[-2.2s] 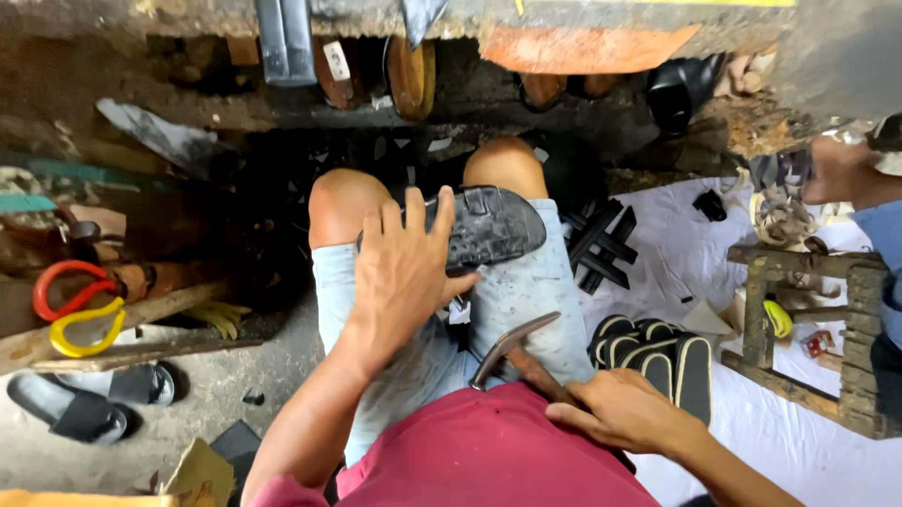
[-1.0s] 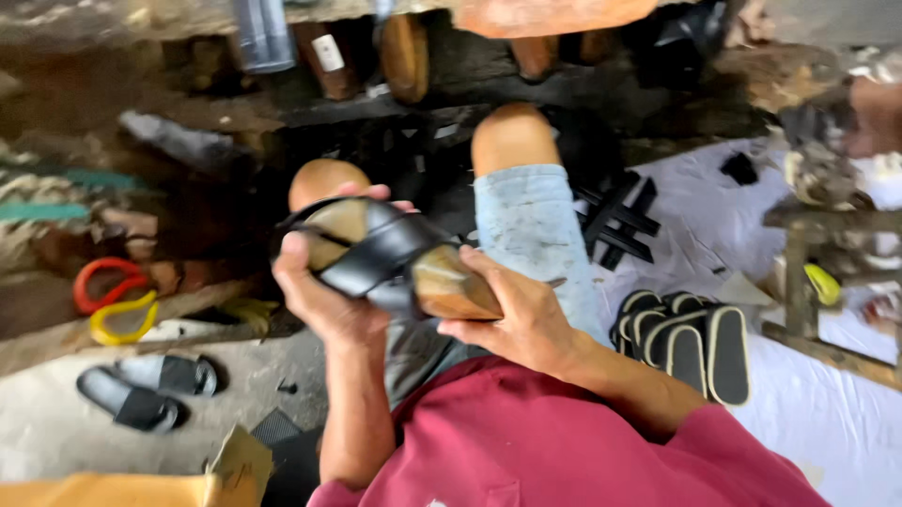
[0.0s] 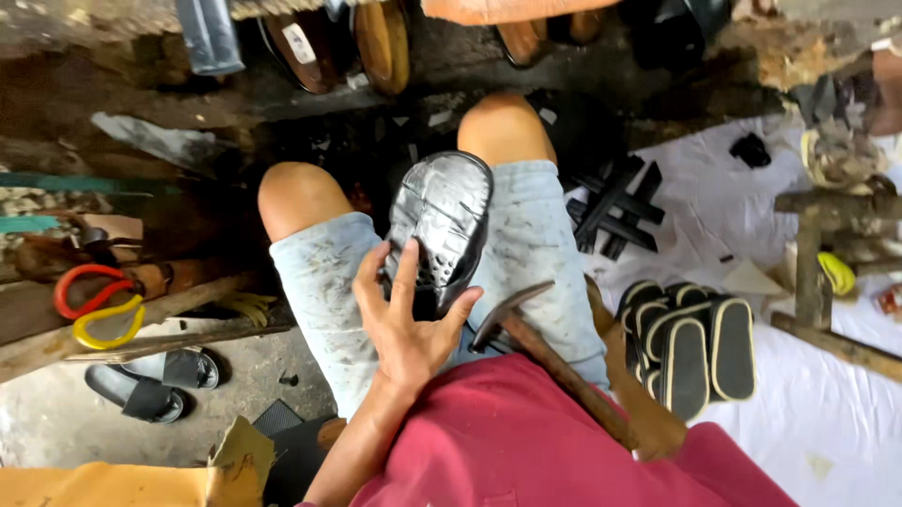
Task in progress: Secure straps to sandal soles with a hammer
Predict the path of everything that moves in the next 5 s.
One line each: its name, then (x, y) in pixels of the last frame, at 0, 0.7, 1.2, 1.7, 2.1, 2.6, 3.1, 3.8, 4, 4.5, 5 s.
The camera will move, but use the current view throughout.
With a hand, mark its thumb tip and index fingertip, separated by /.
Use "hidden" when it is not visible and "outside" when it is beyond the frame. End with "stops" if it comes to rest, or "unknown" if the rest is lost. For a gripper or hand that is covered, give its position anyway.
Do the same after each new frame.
black cross-strap sandal: (437, 237) (441, 191) (531, 1) outside stops
black sandal on a wooden last: hidden hidden hidden hidden (379, 411) (379, 411) (354, 423) (418, 301) (454, 249) (391, 312) (360, 320)
left hand: (480, 291)/(411, 240) (477, 247)/(447, 185) (346, 226)/(278, 200) (304, 258)/(263, 238) (318, 417)/(313, 415) (348, 436)/(354, 445) (339, 443)/(341, 452) (405, 420)/(408, 407) (430, 378)/(431, 339) (291, 249)/(358, 216) (270, 265)/(309, 226)
right hand: (620, 293)/(602, 284) (617, 207)/(615, 194) (527, 174)/(530, 150) (541, 44)/(524, 34) (421, 336)/(409, 323) (467, 315)/(479, 292) (476, 325)/(488, 300) (478, 397)/(400, 335) (504, 347)/(463, 256) (443, 396)/(414, 279) (346, 314)/(329, 255)

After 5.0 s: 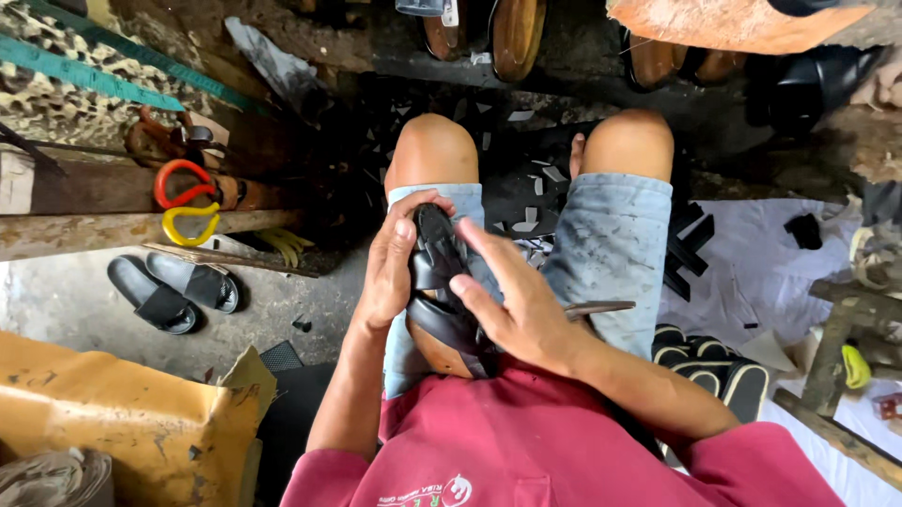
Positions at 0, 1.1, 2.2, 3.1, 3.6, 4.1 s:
left hand: (402, 218)/(438, 192) (421, 208)/(454, 185) (406, 217)/(437, 199) (444, 272)/(441, 235) (454, 287)/(453, 241) (464, 290)/(458, 240)
right hand: (457, 284)/(458, 225) (447, 269)/(451, 228) (442, 250)/(458, 223) (447, 280)/(466, 217) (459, 257)/(470, 245) (456, 258)/(467, 247)

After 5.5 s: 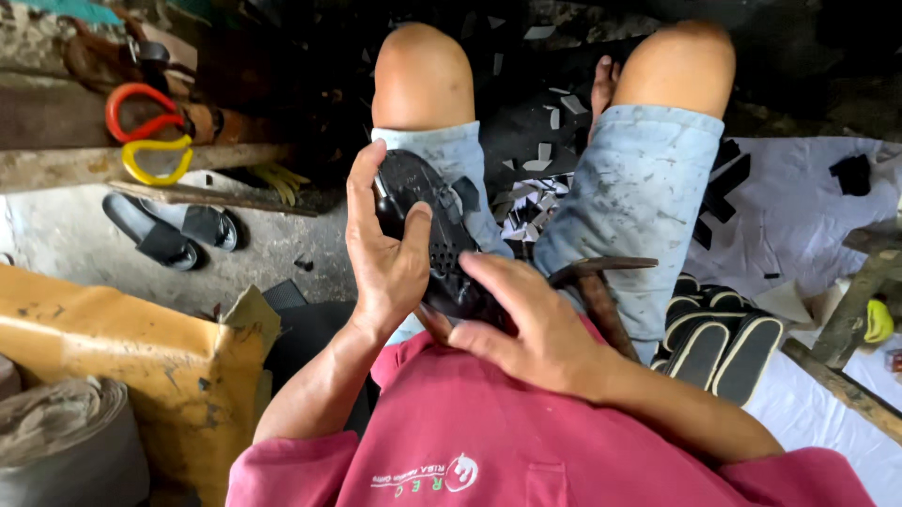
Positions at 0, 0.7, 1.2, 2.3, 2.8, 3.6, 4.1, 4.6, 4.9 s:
black sandal on a wooden last: (434, 242) (508, 199) (526, 195) (531, 192) (536, 193) (541, 195) (554, 202) (538, 204) (538, 202)
left hand: (418, 205)/(376, 142) (433, 195)/(401, 165) (540, 246)/(536, 236) (549, 241)/(569, 217) (550, 245)/(584, 218) (582, 249)/(583, 216) (589, 251)/(586, 216) (592, 246)/(581, 205) (584, 248)/(582, 204)
right hand: (457, 317)/(463, 253) (562, 245)/(548, 236) (569, 229)/(583, 159) (586, 209)/(581, 175) (590, 198)/(599, 167) (582, 200)/(603, 183) (594, 202)/(636, 164) (644, 200)/(655, 168) (577, 247)/(581, 217)

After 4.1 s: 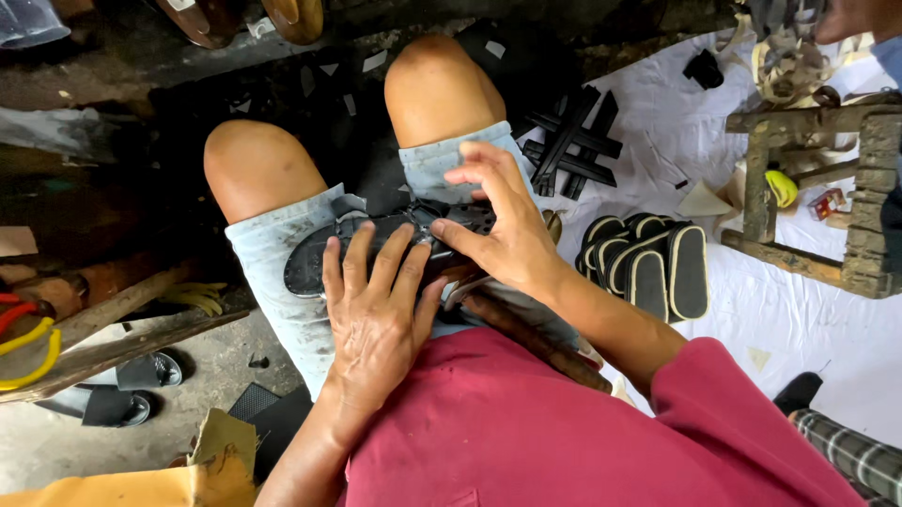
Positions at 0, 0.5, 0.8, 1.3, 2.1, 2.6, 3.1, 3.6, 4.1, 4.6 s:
black sandal on a wooden last: (392, 246) (380, 254) (383, 249) (390, 243) (399, 235) (396, 343) (327, 332) (351, 342) (321, 321) (311, 324)
left hand: (444, 276)/(426, 246) (446, 270)/(418, 238) (441, 274)/(419, 237) (427, 328)/(399, 299) (439, 275)/(420, 260) (309, 306)/(349, 237) (269, 300)/(339, 224) (251, 337)/(276, 264) (254, 269)/(263, 221) (255, 291)/(271, 224)
right hand: (431, 229)/(449, 181) (466, 212)/(460, 181) (439, 273)/(426, 246) (446, 268)/(445, 233) (487, 288)/(495, 261) (471, 317)/(433, 220) (420, 296)/(420, 291) (407, 311)/(395, 278) (350, 274)/(349, 245) (330, 200)/(319, 153)

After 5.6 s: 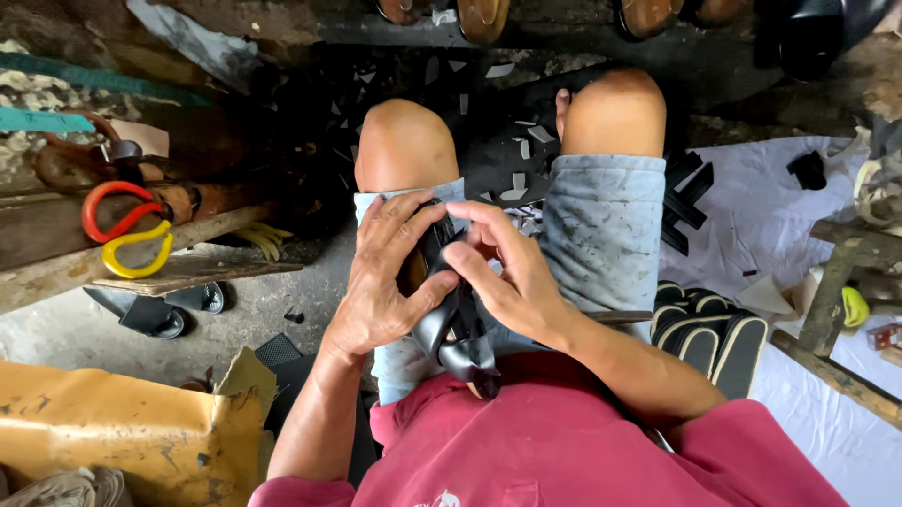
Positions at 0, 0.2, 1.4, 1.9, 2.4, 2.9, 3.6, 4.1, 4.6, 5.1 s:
black sandal on a wooden last: (451, 301) (451, 301) (447, 305) (442, 305) (442, 304) (445, 296) (447, 303) (450, 294) (436, 281) (440, 269)
left hand: (460, 280)/(445, 207) (459, 279)/(444, 206) (430, 283)/(421, 215) (432, 280)/(421, 214) (440, 274)/(421, 218) (437, 269)/(421, 218) (430, 281)/(413, 227) (443, 282)/(422, 221) (479, 293)/(432, 283) (469, 308)/(442, 256)
right hand: (461, 244)/(452, 206) (437, 254)/(447, 184) (446, 291)/(446, 244) (429, 269)/(441, 198) (440, 250)/(450, 200) (429, 241)/(440, 190) (424, 229)/(437, 192) (491, 207)/(487, 184) (536, 212)/(491, 197) (578, 173)/(498, 168)

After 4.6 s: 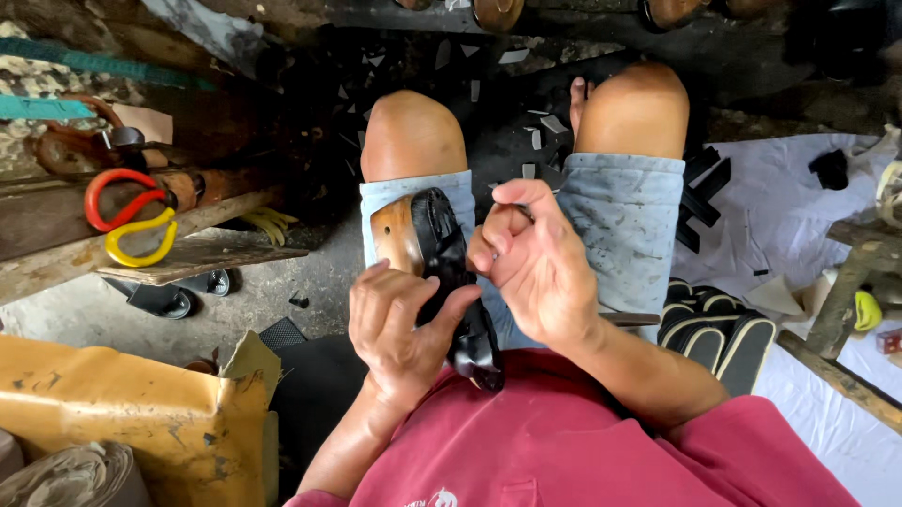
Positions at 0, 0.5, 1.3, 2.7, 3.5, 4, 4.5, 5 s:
black sandal on a wooden last: (440, 282) (444, 272) (456, 277) (451, 297) (456, 300) (447, 302) (443, 301) (453, 295)
left hand: (484, 295)/(436, 284) (473, 313)/(447, 258) (464, 298)/(447, 234) (442, 271)/(429, 194) (436, 251)/(427, 210) (393, 247)/(422, 205) (401, 309)/(444, 261) (435, 303)/(453, 255)
right hand: (546, 216)/(500, 198) (593, 175)/(508, 167) (460, 223)/(450, 227) (448, 242)/(444, 222) (427, 235)/(432, 246) (433, 235)/(433, 244) (434, 229)/(434, 230) (482, 265)/(469, 225)

